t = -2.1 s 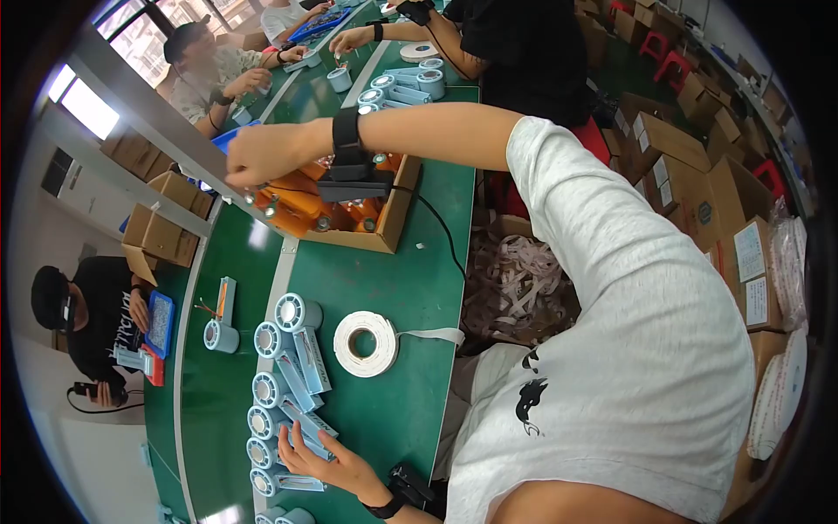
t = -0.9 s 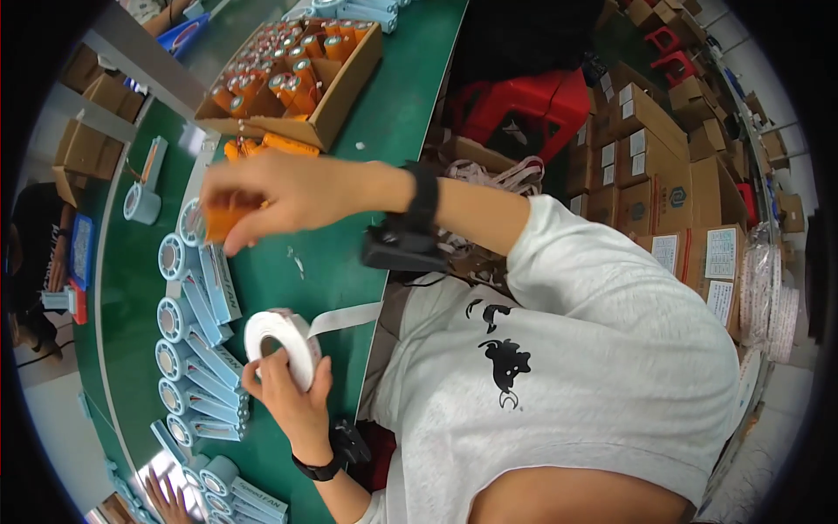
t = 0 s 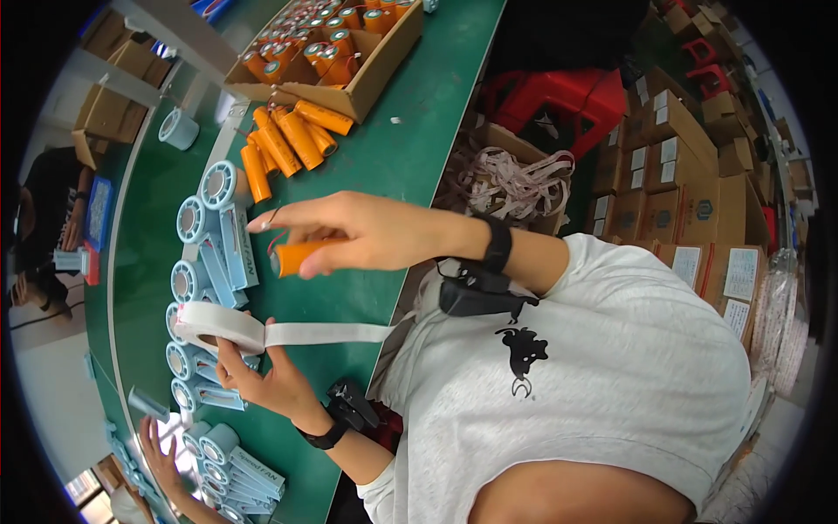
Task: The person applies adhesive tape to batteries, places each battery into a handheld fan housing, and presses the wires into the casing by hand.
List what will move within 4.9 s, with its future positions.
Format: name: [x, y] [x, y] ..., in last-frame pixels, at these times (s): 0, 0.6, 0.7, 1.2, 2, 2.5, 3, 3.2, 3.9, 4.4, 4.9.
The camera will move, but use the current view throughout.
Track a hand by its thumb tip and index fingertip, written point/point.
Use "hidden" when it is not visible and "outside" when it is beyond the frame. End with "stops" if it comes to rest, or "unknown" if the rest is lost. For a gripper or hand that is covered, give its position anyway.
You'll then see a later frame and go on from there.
white adhesive tape roll: [220, 327] [236, 333] [248, 302] [266, 325] [274, 435] [295, 442] stops
orange battery with wires: [304, 257] [259, 275] [270, 234] [269, 238] [237, 285] [371, 290] [324, 241] [324, 231] [323, 248] [322, 257] [183, 199]
light blue fan housing: [232, 223] [232, 223] [232, 223] [232, 223] [232, 223] [300, 292] [301, 255] [313, 259] [300, 275] [302, 270] [173, 219]
left hand: [264, 325]/[224, 325] [282, 335]/[245, 330] [290, 311]/[256, 300] [309, 323]/[274, 320] [295, 438]/[276, 434] [278, 289]/[275, 228] [290, 284]/[292, 257] [297, 278]/[294, 259] [275, 256]/[274, 244] [299, 285]/[290, 242] [162, 268]/[150, 226]
right hand: [310, 280]/[278, 245] [259, 298]/[247, 272] [267, 266]/[260, 241] [248, 245]/[252, 232] [242, 289]/[243, 271] [390, 293]/[369, 274] [339, 251]/[310, 234] [336, 240]/[306, 227] [339, 252]/[308, 252] [345, 265]/[326, 247] [240, 177]/[254, 162]

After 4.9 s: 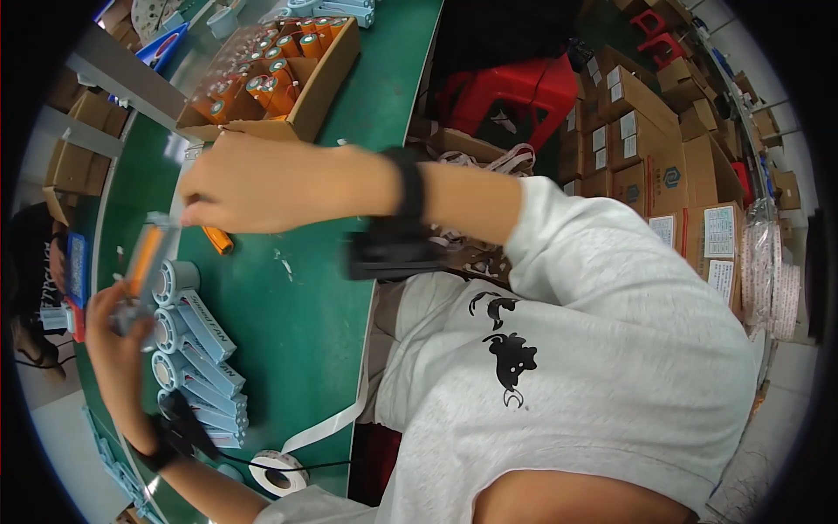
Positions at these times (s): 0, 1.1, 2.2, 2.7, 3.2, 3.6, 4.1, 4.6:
white adhesive tape roll: [278, 472] [265, 482] [276, 394] [268, 483] stops
orange battery with wires: [147, 257] [127, 290] [127, 290] hidden hidden hidden hidden hidden
orange battery with wires: hidden [276, 460] [185, 325] [207, 375] [295, 368] [261, 318] [245, 321] [235, 323]
light blue fan housing: [140, 278] [118, 249] [118, 249] [118, 249] [118, 249] [118, 249] hidden hidden
light blue fan housing: [191, 307] [191, 307] [191, 307] [177, 305] [249, 312] [259, 316] [259, 328] [261, 320]
left hand: [140, 325]/[123, 286] [300, 459]/[270, 469] [313, 390]/[283, 396] [253, 495]/[249, 498] [234, 328]/[211, 258] [261, 323]/[221, 288] [266, 338]/[239, 322] [263, 329]/[258, 318]
right hand: [193, 229]/[205, 212] [299, 461]/[297, 447] [169, 283]/[170, 286] [226, 371]/[211, 340] [345, 340]/[312, 328] [301, 300]/[276, 261] [297, 295]/[258, 267] [290, 297]/[248, 253]

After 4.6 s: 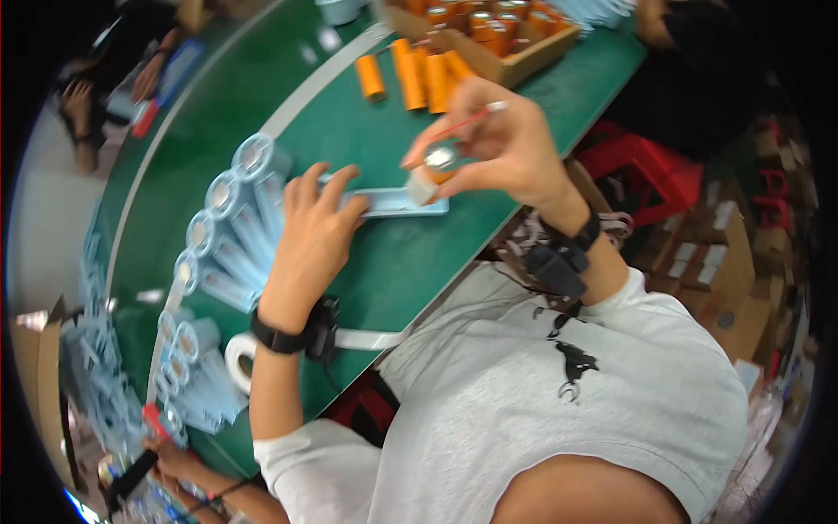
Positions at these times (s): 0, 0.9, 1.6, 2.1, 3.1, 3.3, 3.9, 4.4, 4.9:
white adhesive tape roll: [244, 362] [244, 362] [244, 362] [244, 362] [221, 356] [202, 342] [276, 255] [400, 217] [399, 155]
orange battery with wires: [435, 169] [404, 196] [404, 176] [260, 80] [260, 80] [260, 80] [260, 80] [260, 80] hidden
orange battery with wires: [371, 77] [371, 77] [371, 77] [316, 129] [372, 308] [451, 265] [314, 198] [470, 19] [442, 102]
light blue fan housing: [377, 203] [368, 204] [380, 177] [359, 16] stops
light blue fan housing: [264, 177] [264, 177] [264, 177] [264, 177] [264, 177] [264, 177] [264, 177] [264, 177] [265, 198]
left hand: [356, 218]/[359, 204] [334, 207]/[340, 185] [304, 212]/[318, 167] [178, 164]/[167, 147] [269, 349]/[231, 343] [258, 325]/[215, 318] [317, 274]/[285, 253] [405, 243]/[390, 207] [263, 169]/[244, 137]
right hand: [444, 196]/[443, 133] [396, 202]/[386, 197] [380, 160]/[363, 146] [333, 140]/[326, 114] [387, 359]/[398, 333] [463, 313]/[448, 290] [289, 178]/[287, 184] outside [443, 92]/[443, 68]

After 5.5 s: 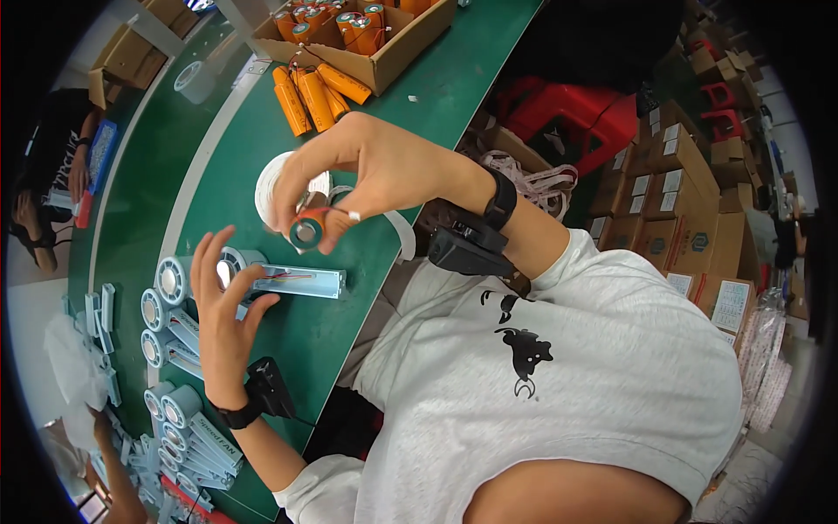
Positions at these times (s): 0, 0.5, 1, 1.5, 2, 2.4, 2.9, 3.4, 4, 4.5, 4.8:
white adhesive tape roll: [281, 190] [281, 190] [281, 190] [281, 190] [281, 190] [281, 190] [281, 190] [313, 166] [185, 266] [205, 280] [212, 277]
orange battery with wires: [310, 227] [296, 266] [295, 260] [312, 260] [307, 265] [307, 248] [140, 175] [185, 94] stops
orange battery with wires: hidden hidden hidden hidden hidden hidden [317, 102] [276, 97] [335, 235] [242, 225] [220, 231]
light blue fan housing: [275, 278] [267, 274] [264, 274] [287, 269] [284, 276] [292, 260] [135, 196] [175, 118] stops
left hand: [266, 295]/[252, 265] [272, 280]/[269, 267] [261, 275]/[258, 257] [255, 273]/[247, 245] [255, 274]/[251, 245] [249, 293]/[249, 247] [133, 200]/[119, 193] [297, 223]/[273, 205] [230, 275]/[174, 256] [249, 291]/[201, 273] [258, 288]/[221, 268]
right hand: [324, 241]/[289, 224] [314, 268]/[295, 248] [323, 258]/[314, 247] [303, 251]/[279, 256] [304, 265]/[271, 249] [292, 241]/[264, 224] [344, 134]/[342, 126] [259, 143]/[274, 124] [313, 280]/[326, 271] [247, 254]/[242, 230] [221, 246]/[218, 227]

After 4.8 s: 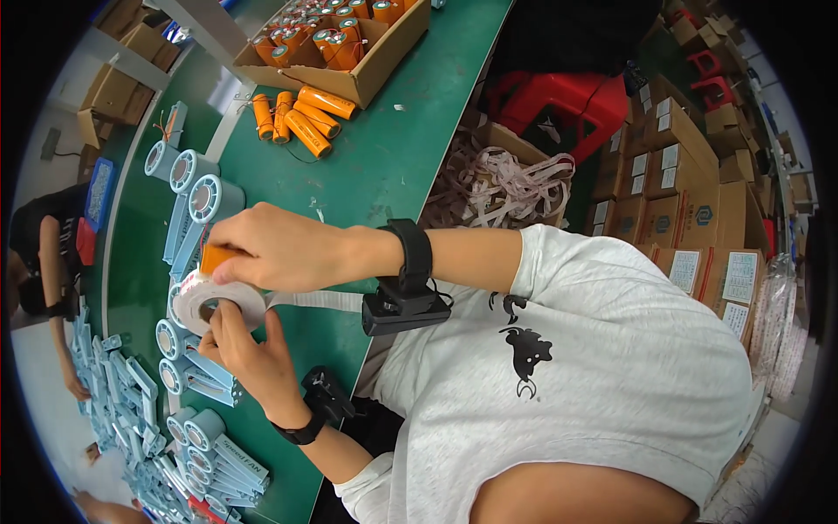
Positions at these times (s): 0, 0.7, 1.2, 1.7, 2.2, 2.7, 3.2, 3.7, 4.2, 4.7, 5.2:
white adhesive tape roll: [219, 305] [286, 362] [306, 414] stops
orange battery with wires: [223, 261] [187, 157] [249, 218] [304, 187] [315, 218] [336, 235] [325, 243] [341, 239] [366, 223] [396, 205] [359, 230]
light blue fan housing: [207, 215] [207, 215] [247, 206] [301, 263] [305, 247] [292, 242] [290, 246] [305, 244] [299, 243] [320, 237] [317, 238]
left hand: [267, 311]/[229, 294] [328, 370]/[305, 360] [224, 312]/[204, 279] [277, 279]/[278, 227] [290, 269]/[293, 248] [283, 253]/[283, 230] [264, 244]/[261, 213] [282, 251]/[269, 212] [280, 254]/[264, 212] stops
right hand: [226, 275]/[221, 256] [204, 147]/[202, 161] [257, 227]/[268, 218] [333, 206]/[306, 180] [335, 237]/[307, 214] [344, 244]/[312, 226] [323, 237]/[310, 230] [342, 256]/[334, 244] [336, 251]/[325, 241] [368, 219]/[381, 204] [370, 256]/[362, 229]

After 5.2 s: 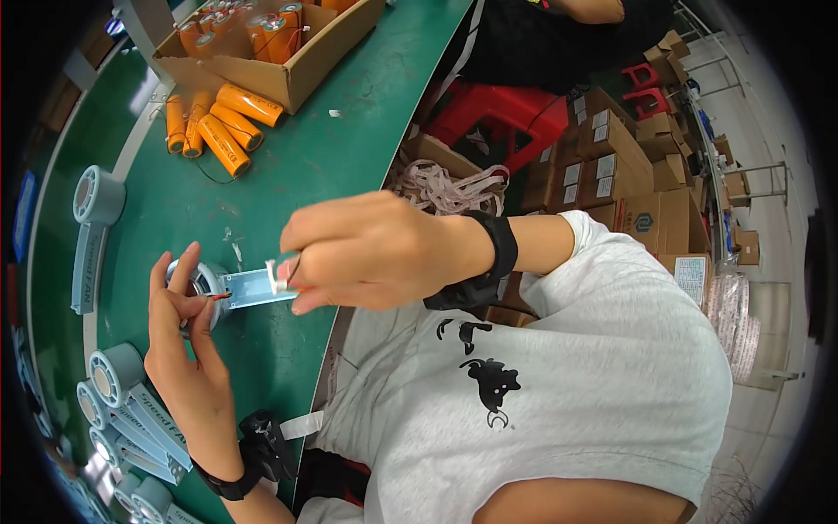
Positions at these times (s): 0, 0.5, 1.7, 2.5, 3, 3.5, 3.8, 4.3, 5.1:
white adhesive tape roll: outside outside outside outside outside outside outside [102, 507] [121, 441]
orange battery with wires: [288, 272] hidden [267, 274] [237, 283] [134, 242] [58, 202] stops
orange battery with wires: [224, 144] [224, 144] [224, 144] [224, 144] [204, 157] [210, 200] [253, 289] [265, 371] [117, 322]
light blue fan housing: [236, 290] [218, 310] [259, 297] [329, 347] [43, 301] [28, 253] stops
left hand: [192, 309]/[171, 252] [191, 311]/[171, 254] [236, 292]/[215, 263] [177, 317]/[163, 285] [59, 302]/[47, 291] [261, 508]/[216, 491] [300, 491]/[269, 504] [141, 424]/[97, 437] [179, 379]/[135, 368]
right hand: [305, 309]/[295, 277] [304, 290]/[281, 287] [273, 283]/[249, 237] [279, 217]/[263, 211] [212, 170]/[226, 173] [245, 206]/[232, 188] [282, 330]/[249, 298] [278, 442]/[278, 410] [110, 356]/[108, 329]

